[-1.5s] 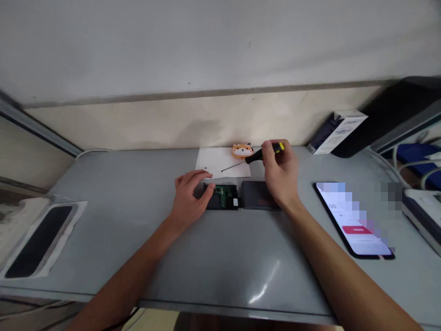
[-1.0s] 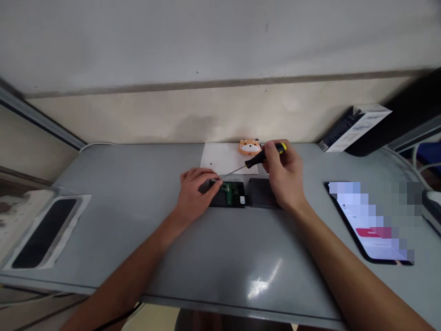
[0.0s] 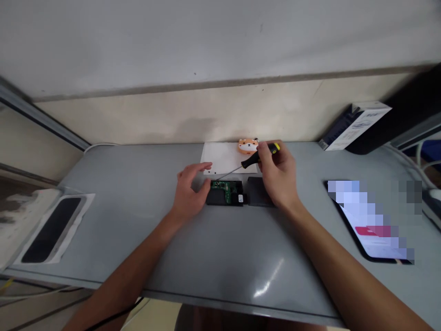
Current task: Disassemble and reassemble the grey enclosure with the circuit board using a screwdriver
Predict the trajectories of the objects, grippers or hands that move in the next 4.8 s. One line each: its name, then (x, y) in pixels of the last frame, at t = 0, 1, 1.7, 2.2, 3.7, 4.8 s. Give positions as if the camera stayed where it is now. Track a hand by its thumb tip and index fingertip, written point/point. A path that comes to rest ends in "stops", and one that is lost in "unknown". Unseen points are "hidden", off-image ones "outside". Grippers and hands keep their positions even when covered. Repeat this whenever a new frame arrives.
black and yellow screwdriver: (252, 160) (239, 168) (245, 165) (247, 163) (244, 167) (220, 160)
left hand: (206, 178)/(212, 166) (209, 178)/(215, 185) (215, 183)/(217, 183) (214, 182)/(218, 182) (208, 179)/(214, 177) (210, 184)/(216, 183)
right hand: (258, 140)/(257, 152) (239, 154)/(244, 159) (248, 147)/(251, 153) (252, 144)/(253, 152) (244, 152)/(249, 157) (205, 147)/(214, 154)

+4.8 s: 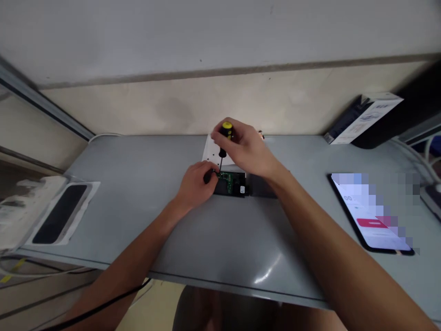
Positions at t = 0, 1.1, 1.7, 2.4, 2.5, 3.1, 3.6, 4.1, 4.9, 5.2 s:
black and yellow screwdriver: (224, 147) (234, 150) (236, 146) (234, 148) (236, 149) (286, 109) (280, 180) (252, 189) (252, 155) (248, 156)
enclosure base with green circuit board: (229, 184) (229, 184) (228, 183) (227, 182) (228, 182) (227, 181) (228, 183) (230, 186) (235, 191) (238, 185)
grey enclosure cover with red lettering: (269, 185) (269, 185) (269, 185) (269, 185) (269, 185) (269, 185) (264, 183) (237, 187) (238, 186) (239, 182)
left hand: (212, 174)/(218, 173) (213, 174)/(220, 174) (212, 173)/(218, 174) (213, 173)/(218, 174) (212, 173)/(219, 174) (218, 178)/(220, 171) (215, 194)/(221, 163) (222, 203)/(224, 169) (222, 191)/(221, 181) (220, 179)/(223, 176)
right hand: (209, 134)/(218, 141) (233, 115)/(236, 133) (254, 103)/(231, 122) (242, 114)/(229, 138) (243, 113)/(236, 137) (282, 76)/(258, 88) (260, 194)/(249, 176) (237, 202)/(227, 183) (263, 134)/(252, 153) (257, 135)/(249, 154)

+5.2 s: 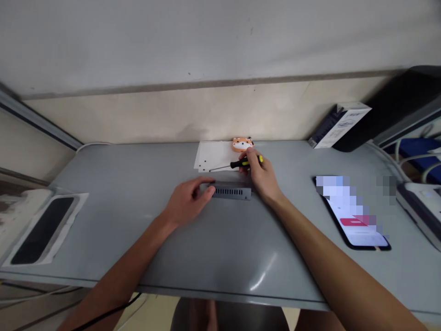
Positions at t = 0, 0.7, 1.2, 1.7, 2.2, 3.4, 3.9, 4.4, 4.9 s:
black and yellow screwdriver: (238, 164) (250, 161) (249, 164) (250, 163) (250, 163) (230, 162) (263, 160) (264, 166) (265, 165)
enclosure base with green circuit board: (230, 192) (230, 184) (230, 185) (230, 184) (231, 184) (221, 194) (224, 190) stops
grey enclosure cover with red lettering: (231, 189) (230, 177) (231, 177) (231, 177) (231, 177) (220, 187) (226, 183) stops
left hand: (212, 187)/(215, 184) (203, 165)/(213, 176) (216, 182)/(217, 167) (215, 181)/(218, 167) (216, 182)/(215, 178) (202, 193)/(202, 198) (221, 189)/(223, 185) (231, 187)/(235, 187) (233, 185)/(237, 184)
right hand: (245, 145)/(239, 162) (270, 134)/(257, 155) (266, 138)/(256, 157) (268, 138)/(260, 155) (269, 136)/(257, 156) (235, 156)/(230, 160) (274, 140)/(273, 152) (271, 144)/(272, 154) (273, 145)/(275, 152)

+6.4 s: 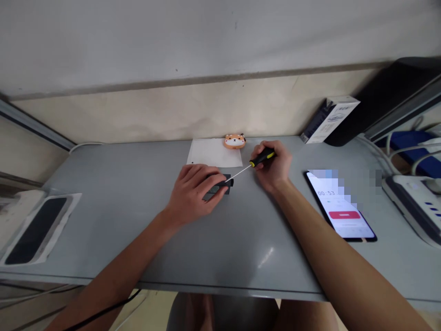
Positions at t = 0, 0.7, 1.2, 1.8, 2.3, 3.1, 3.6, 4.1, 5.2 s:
black and yellow screwdriver: (254, 163) (255, 161) (233, 154) (222, 164) (239, 152) (249, 153) (244, 158) (239, 160) (224, 158)
enclosure base with green circuit board: (216, 187) (216, 186) (215, 188) (216, 192) (221, 186) (225, 187) (222, 178) (222, 178) (212, 183)
grey enclosure cover with red lettering: (217, 181) (217, 181) (217, 183) (216, 185) (221, 183) (227, 193) (222, 180) (222, 180) (212, 185)
left hand: (223, 182)/(225, 183) (223, 182)/(225, 186) (221, 187)/(229, 188) (204, 193)/(210, 183) (208, 179)/(211, 174) (212, 194)/(213, 185) (202, 169)/(208, 179) (206, 186)/(207, 175) (193, 189)/(198, 182)
right hand: (263, 142)/(264, 150) (263, 141)/(265, 149) (241, 139)/(236, 151) (225, 154)/(221, 161) (256, 135)/(247, 147) (265, 131)/(260, 145) (256, 134)/(252, 150) (251, 135)/(246, 153) (230, 147)/(226, 155)

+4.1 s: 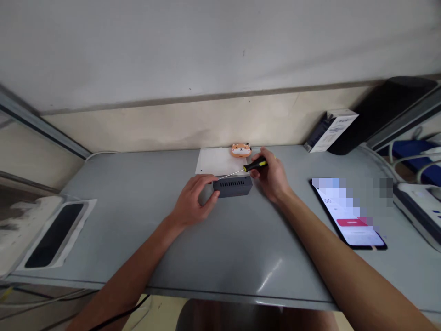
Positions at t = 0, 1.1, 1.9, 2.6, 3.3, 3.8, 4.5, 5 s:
black and yellow screwdriver: (248, 167) (233, 166) (272, 165) (270, 166) (268, 163) (279, 172) (262, 193) (239, 199)
enclosure base with green circuit board: (232, 185) (223, 189) (227, 188) (228, 189) (225, 187) (226, 190) (228, 190) (223, 192)
grey enclosure cover with red lettering: (232, 187) (223, 191) (227, 190) (228, 190) (225, 189) (226, 188) (228, 190) (223, 190)
left hand: (216, 192)/(218, 181) (204, 195)/(209, 188) (230, 185)/(235, 177) (237, 189)/(239, 182) (216, 195)/(221, 181) (216, 179)/(213, 177) (214, 185)/(216, 176) (214, 185)/(217, 181)
right hand: (259, 144)/(254, 161) (239, 155)/(234, 163) (283, 150)/(283, 156) (279, 150)/(279, 156) (278, 150)/(282, 154) (290, 142)/(289, 161) (253, 175)/(269, 198) (233, 183)/(239, 204)

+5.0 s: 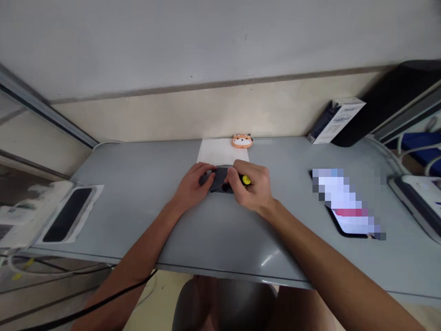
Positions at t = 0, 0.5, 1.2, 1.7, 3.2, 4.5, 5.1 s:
black and yellow screwdriver: (234, 184) (240, 180) (256, 160) (260, 159) (257, 160) (257, 157) (271, 167)
enclosure base with green circuit board: (223, 181) (228, 181) (226, 180) (225, 181) (220, 203) stops
grey enclosure cover with red lettering: (223, 179) (228, 180) (225, 180) (225, 180) (220, 201) stops
left hand: (213, 173)/(216, 170) (212, 176)/(217, 178) (211, 156)/(213, 160) (213, 167)/(216, 167) (219, 188)/(220, 184) (211, 155)/(211, 158) (210, 212)/(221, 186)
right hand: (229, 168)/(235, 189) (242, 157)/(239, 181) (270, 141)/(261, 154) (275, 139)/(264, 151) (269, 140)/(258, 156) (273, 143)/(263, 151) (278, 140)/(275, 156)

